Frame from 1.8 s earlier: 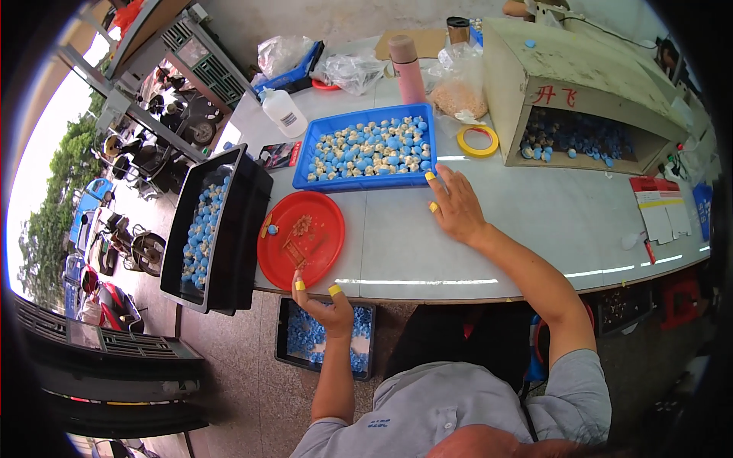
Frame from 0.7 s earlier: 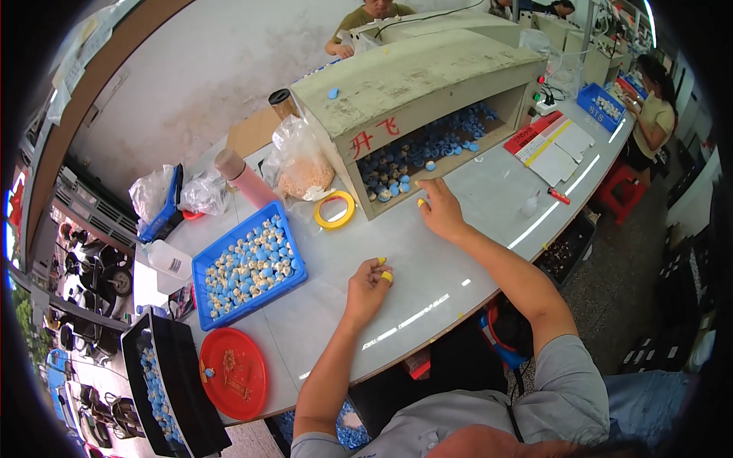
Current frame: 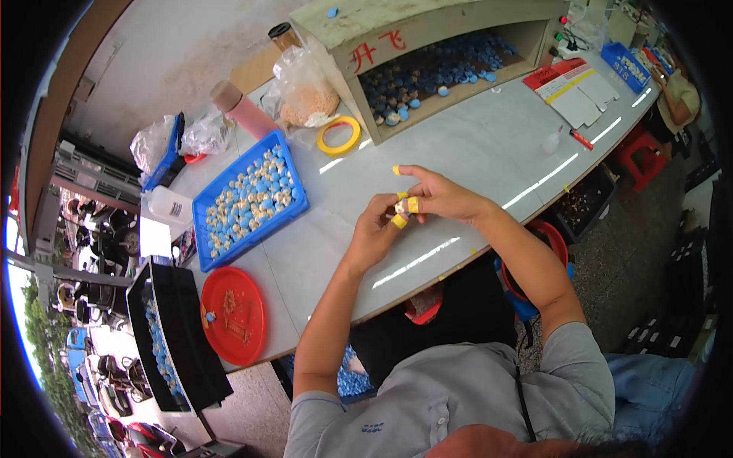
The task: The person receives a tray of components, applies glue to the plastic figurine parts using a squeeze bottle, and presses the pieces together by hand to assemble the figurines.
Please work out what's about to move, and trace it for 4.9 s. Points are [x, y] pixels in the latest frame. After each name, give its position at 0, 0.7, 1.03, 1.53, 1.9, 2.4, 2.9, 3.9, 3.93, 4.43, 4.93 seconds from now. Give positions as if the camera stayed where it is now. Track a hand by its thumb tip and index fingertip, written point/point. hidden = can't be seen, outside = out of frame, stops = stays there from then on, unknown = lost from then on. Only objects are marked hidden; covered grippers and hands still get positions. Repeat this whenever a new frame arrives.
blue and cream figurine head: [403, 207] [431, 279] [431, 258] [442, 195] [441, 203] [440, 203] [439, 237] [425, 286] [426, 286] [425, 349] hidden
left hand: [407, 218]/[402, 197] [354, 388]/[350, 385] [368, 376]/[364, 372] [374, 367]/[369, 363] [376, 363]/[373, 358] [376, 364]/[372, 359] [340, 356]/[324, 350] [258, 316]/[259, 314] [261, 316]/[263, 315] [329, 362]/[332, 364] [384, 289]/[375, 271]
right hand: [406, 207]/[396, 177] [426, 274]/[414, 276] [422, 241]/[410, 253] [425, 182]/[419, 197] [423, 190]/[418, 206] [422, 189]/[417, 204] [422, 216]/[418, 228] [414, 262]/[418, 269] [414, 261]/[419, 269] [411, 324]/[404, 330] [368, 274]/[361, 244]

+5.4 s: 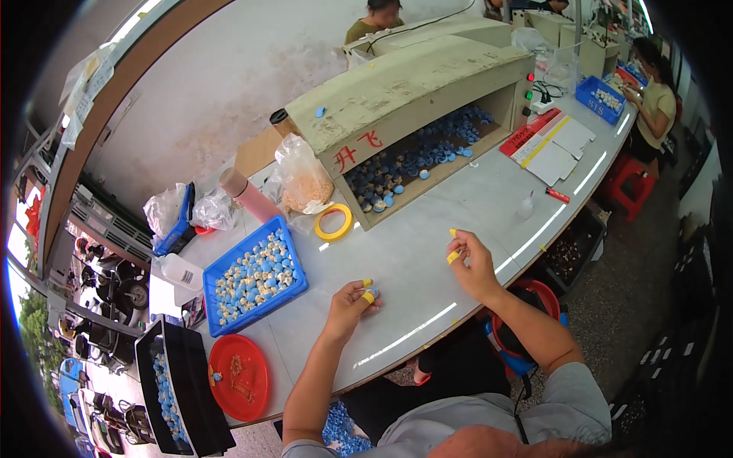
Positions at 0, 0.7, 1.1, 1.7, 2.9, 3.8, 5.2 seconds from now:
small translucent glue squeeze bottle: [526, 207] [458, 235] [412, 292] [405, 309] stops
left hand: [371, 294]/[371, 285] [377, 296]/[380, 288] [381, 302]/[385, 292] [387, 312]/[390, 299] [382, 305]/[384, 297] stops
right hand: [453, 256]/[456, 232] [451, 239]/[455, 234] [408, 299]/[406, 281] [403, 310]/[405, 298] [397, 315]/[399, 305] stops

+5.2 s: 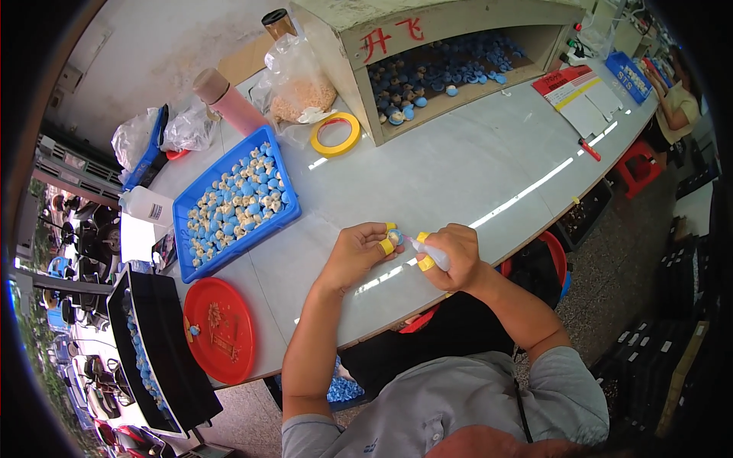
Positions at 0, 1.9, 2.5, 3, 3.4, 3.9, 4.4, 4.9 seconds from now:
blue and cream figurine head: [395, 237] [395, 230] [361, 200] [362, 201] [362, 202] [369, 208] [375, 207] [378, 208]
small translucent glue squeeze bottle: [434, 254] [561, 168] stops
small blue plastic figurine part: hidden [491, 75] [383, 193] [383, 200] [383, 203] [378, 203] [383, 199] [382, 206]
left hand: [396, 239]/[396, 228] [395, 236]/[397, 221] [362, 202]/[358, 192] [362, 203]/[359, 195] [363, 206]/[359, 197] [368, 208]/[365, 199] [365, 207]/[370, 201] [370, 211]/[373, 200]
right hand: [422, 254]/[427, 243] [492, 87]/[492, 75] [393, 190]/[380, 178] [392, 205]/[384, 192] [391, 208]/[386, 193] [384, 210]/[381, 192] [385, 206]/[384, 190] [385, 212]/[384, 196]

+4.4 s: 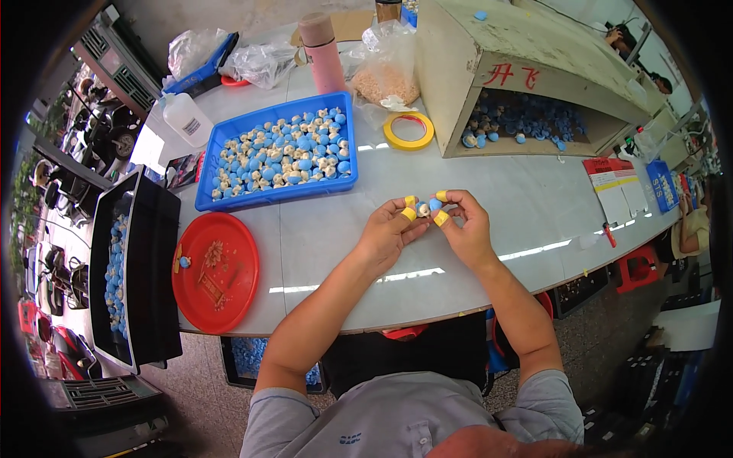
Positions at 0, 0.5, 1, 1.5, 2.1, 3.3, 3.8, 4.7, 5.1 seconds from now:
blue and cream figurine head: [421, 210] [426, 212] [428, 212] [428, 214] [428, 215] [429, 222] stops
small blue plastic figurine part: [435, 205] [431, 211] [432, 212] [431, 214] [432, 216] [430, 225] stops
left hand: [413, 206]/[417, 203] [418, 211]/[422, 203] [421, 213]/[424, 205] [421, 211]/[425, 205] [422, 212]/[427, 207] [425, 209]/[427, 213] stops
right hand: [434, 212]/[439, 198] [433, 218]/[439, 203] [435, 221]/[439, 205] [437, 220]/[441, 206] [441, 221]/[443, 209] [433, 209]/[436, 221] [435, 211]/[440, 224] stops

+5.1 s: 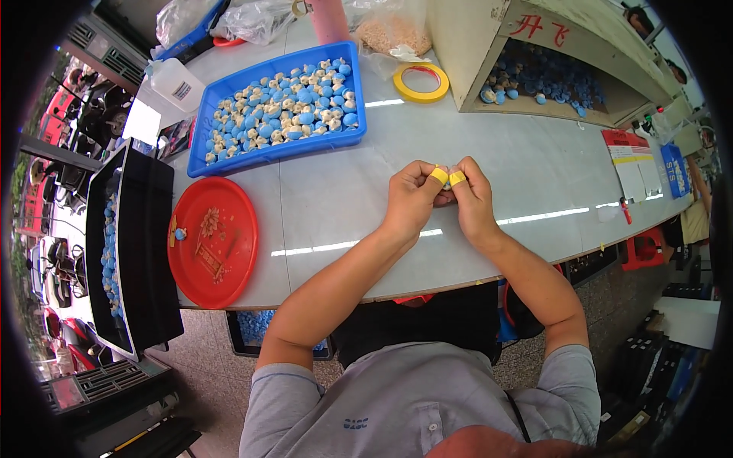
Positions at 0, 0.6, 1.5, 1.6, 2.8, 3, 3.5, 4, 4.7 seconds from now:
blue and cream figurine head: [448, 183] [442, 179] [436, 175] [436, 175] [434, 180] stops
left hand: [445, 167]/[448, 173] [439, 165]/[442, 170] [431, 174]/[434, 170] [431, 174]/[433, 170] [431, 180]/[432, 176] stops
right hand: [454, 168]/[459, 184] [449, 167]/[449, 176] [447, 176]/[442, 170] [447, 177]/[441, 171] [448, 185]/[441, 177] stops

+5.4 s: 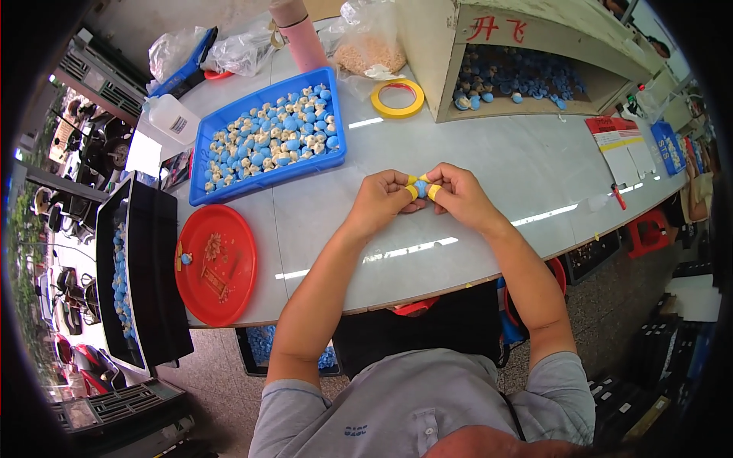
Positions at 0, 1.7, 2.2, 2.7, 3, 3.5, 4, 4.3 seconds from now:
blue and cream figurine head: [420, 189] [421, 189] [421, 188] [421, 182] [415, 183] [209, 240] [195, 258] [195, 258]
small blue plastic figurine part: [421, 189] [422, 189] [422, 188] [422, 182] [416, 183] [209, 240] [195, 258] [195, 258]
left hand: [414, 188]/[417, 185] [417, 188]/[418, 186] [418, 187]/[418, 185] [417, 184]/[417, 177] [422, 186]/[412, 176] [216, 237]/[202, 228] [350, 194]/[335, 167] [405, 188]/[399, 168]
right hand: [429, 188]/[425, 185] [430, 188]/[429, 185] [430, 190]/[427, 185] [431, 181]/[426, 177] [437, 174]/[430, 172] [431, 175]/[425, 171] [422, 174]/[415, 170] [462, 127]/[461, 111]

